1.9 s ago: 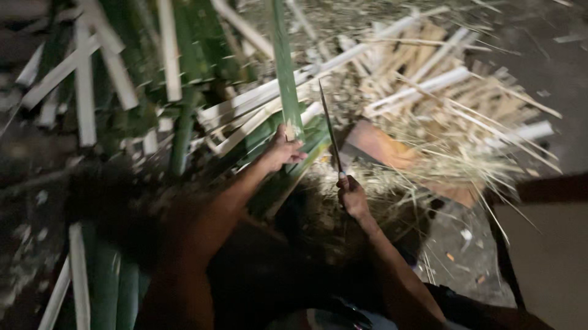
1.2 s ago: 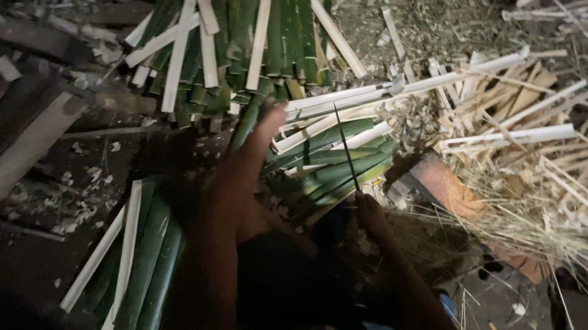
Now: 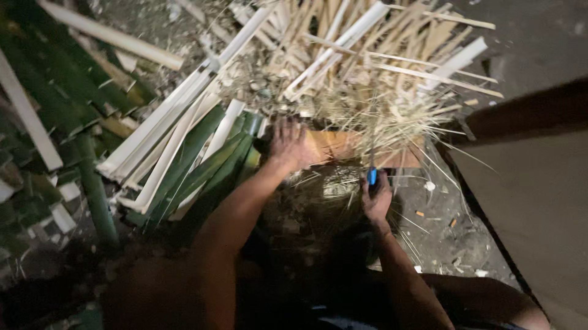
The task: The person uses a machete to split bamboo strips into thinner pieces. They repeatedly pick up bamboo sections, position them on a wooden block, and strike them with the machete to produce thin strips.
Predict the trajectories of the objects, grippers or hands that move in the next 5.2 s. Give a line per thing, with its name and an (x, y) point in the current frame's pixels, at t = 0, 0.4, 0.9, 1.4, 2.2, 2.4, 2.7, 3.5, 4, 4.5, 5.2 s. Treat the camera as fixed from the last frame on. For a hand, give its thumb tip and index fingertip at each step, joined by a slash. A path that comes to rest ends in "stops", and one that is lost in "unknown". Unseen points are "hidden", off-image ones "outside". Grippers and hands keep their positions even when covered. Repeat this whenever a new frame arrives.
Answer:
machete with blue handle: (372, 142) (399, 98) (361, 47) (275, 137) (400, 161) (387, 170) (380, 154) (358, 131) (357, 121) (333, 105) (310, 116)
yellow-green bamboo section: (248, 167) (248, 167) (245, 168) (243, 170) (246, 117) (296, 88) (316, 102) (330, 162) (336, 162) (332, 148) (318, 131)
bunch of thin bamboo shavings: (386, 128) (395, 117) (376, 86) (370, 110) stops
left hand: (308, 159)/(302, 126) (347, 152)/(350, 133) (308, 99)/(307, 76) (234, 174)/(231, 165) (263, 115)/(230, 99) (314, 105)/(285, 74) (335, 125)/(293, 75) (318, 164)/(340, 132) (327, 166)/(345, 132) (322, 170)/(309, 121) (289, 39)/(282, 51)
right hand: (363, 178)/(372, 174) (376, 148)/(393, 142) (359, 98)/(368, 94) (298, 179)/(303, 175) (384, 196)/(392, 194) (391, 198)/(400, 198) (378, 199)/(381, 188) (359, 225)/(363, 197) (370, 226)/(371, 206) (366, 205)/(379, 191) (349, 178)/(360, 165)

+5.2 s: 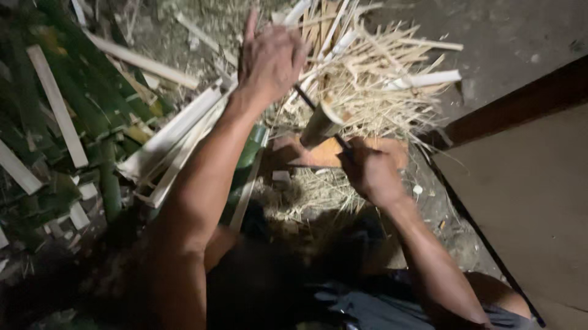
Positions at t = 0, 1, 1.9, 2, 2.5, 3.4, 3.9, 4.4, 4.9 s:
machete with blue handle: (314, 108) (292, 142) (299, 106) (319, 83) (312, 149) (321, 115) (317, 127) (316, 132) (318, 145)
yellow-green bamboo section: (321, 126) (275, 111) (271, 112) (278, 113) (278, 108) (306, 129) (303, 126) (298, 124) (292, 122)
left hand: (301, 46)/(294, 58) (270, 84)/(273, 75) (255, 90)/(262, 83) (265, 86)/(271, 80) (275, 73)/(269, 60) (320, 106)/(312, 98) (310, 97)/(303, 94) (295, 90)/(287, 87) (283, 87)/(276, 74)
right hand: (346, 162)/(355, 152) (288, 170)/(294, 163) (311, 149)/(317, 151) (321, 139)/(325, 140) (324, 176)/(331, 173) (335, 175)/(329, 184) (332, 179)/(328, 188) (322, 176)/(324, 185) (324, 181)/(327, 187)

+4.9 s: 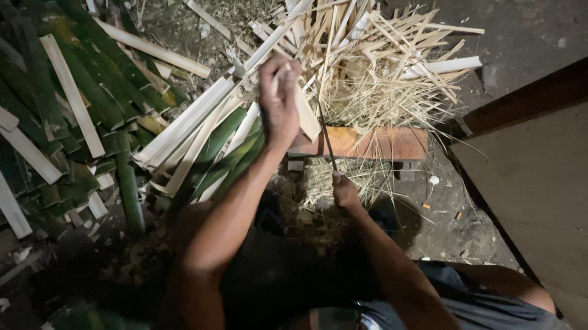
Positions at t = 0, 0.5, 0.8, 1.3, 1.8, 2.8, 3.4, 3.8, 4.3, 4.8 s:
machete with blue handle: (325, 133) (324, 104) (330, 109) (331, 112) (326, 118) (399, 134) (411, 152) (319, 107) (319, 122) (327, 142)
yellow-green bamboo section: (302, 108) (319, 108) (326, 113) (328, 114) (316, 103) (359, 80) (328, 105) (322, 116) (313, 118) (317, 105)
left hand: (294, 71)/(287, 58) (322, 84)/(311, 83) (332, 88)/(322, 85) (336, 94)/(322, 87) (324, 81)/(303, 65) (330, 99)/(322, 86) (332, 83)/(331, 73) (297, 77)/(308, 74) (293, 78)/(307, 89) (319, 93)/(302, 61)
right hand: (331, 170)/(334, 176) (331, 161)/(326, 170) (330, 166)/(330, 167) (345, 173)/(342, 184) (337, 171)/(334, 177) (396, 167)/(395, 177) (401, 185)/(403, 192) (341, 170)/(336, 176) (339, 174)/(337, 185) (340, 174)/(341, 184)

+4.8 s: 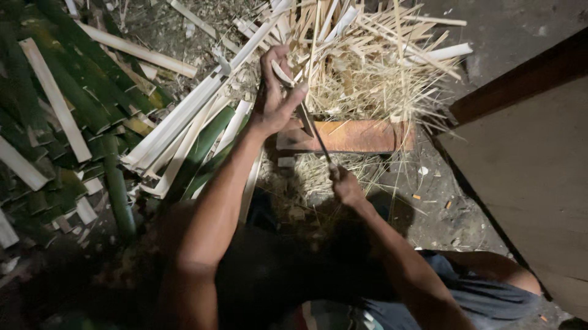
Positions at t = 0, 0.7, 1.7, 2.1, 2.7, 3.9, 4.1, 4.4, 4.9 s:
machete with blue handle: (317, 136) (310, 106) (287, 135) (247, 142) (176, 153) (264, 85) (319, 80) (366, 84) (371, 91)
yellow-green bamboo section: (296, 96) (286, 86) (218, 79) (166, 140) (100, 92) outside stops
dark green bamboo section: hidden hidden hidden hidden hidden (216, 78) (273, 63) (336, 123) (350, 132)
left hand: (303, 86)/(284, 54) (299, 78)/(274, 72) (262, 144)/(250, 127) (229, 170)/(225, 167) (134, 162)/(135, 166) (237, 112)/(211, 89) (291, 100)/(269, 70) (339, 130)/(344, 97) (347, 122)/(362, 108)
right hand: (331, 166)/(333, 177) (324, 160)/(322, 169) (306, 165)/(309, 177) (275, 170)/(279, 180) (217, 180)/(227, 185) (282, 151)/(288, 153) (327, 155)/(331, 141) (375, 178)/(376, 149) (371, 173)/(373, 154)

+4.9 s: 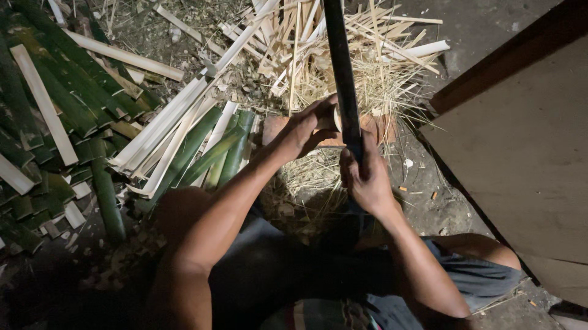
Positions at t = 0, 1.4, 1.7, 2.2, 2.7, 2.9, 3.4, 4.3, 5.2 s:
machete with blue handle: (343, 75) (323, 70) (331, 62) (291, 94) (294, 122) (295, 131) (302, 139) (303, 125) (310, 136)
dark green bamboo section: (328, 119) (320, 118) (319, 102) (306, 114) (279, 84) (276, 76) (281, 68) (270, 83) (284, 96)
left hand: (324, 108)/(339, 97) (315, 129)/(294, 84) (294, 5)/outside (268, 47)/(263, 39) (283, 65)/(290, 56) (276, 53)/(277, 33) (281, 46)/(281, 21) (267, 47)/(259, 37) (292, 67)/(284, 62)
right hand: (348, 154)/(348, 136) (349, 141)/(355, 133) (359, 136)/(368, 126) (328, 143)/(336, 138) (291, 137)/(297, 137) (296, 145)/(300, 137) (299, 139)/(304, 136) (315, 164)/(321, 163) (319, 161)/(322, 169)

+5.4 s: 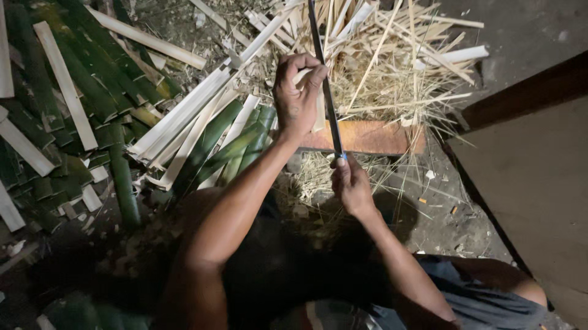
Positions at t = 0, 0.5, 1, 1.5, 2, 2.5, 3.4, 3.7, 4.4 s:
machete with blue handle: (327, 94) (323, 117) (324, 133) (324, 96) (326, 125) (328, 136) (325, 134) (334, 139) (341, 141)
dark green bamboo section: (313, 99) (309, 101) (300, 108) (317, 103) (309, 96) (315, 100) (305, 90) (309, 84) (327, 74)
left hand: (323, 71)/(315, 67) (308, 67)/(303, 63) (292, 68)/(287, 49) (327, 78)/(315, 76) (312, 66)/(300, 62) (323, 70)/(310, 65) (304, 60)/(276, 44) (319, 94)/(309, 80) (329, 99)/(326, 89)
right hand: (340, 164)/(334, 172) (331, 159)/(330, 169) (327, 165)/(328, 175) (334, 155)/(326, 167) (335, 160)/(335, 171) (337, 168)/(337, 178) (332, 167)/(333, 171) (345, 175)/(345, 182) (350, 177)/(350, 187)

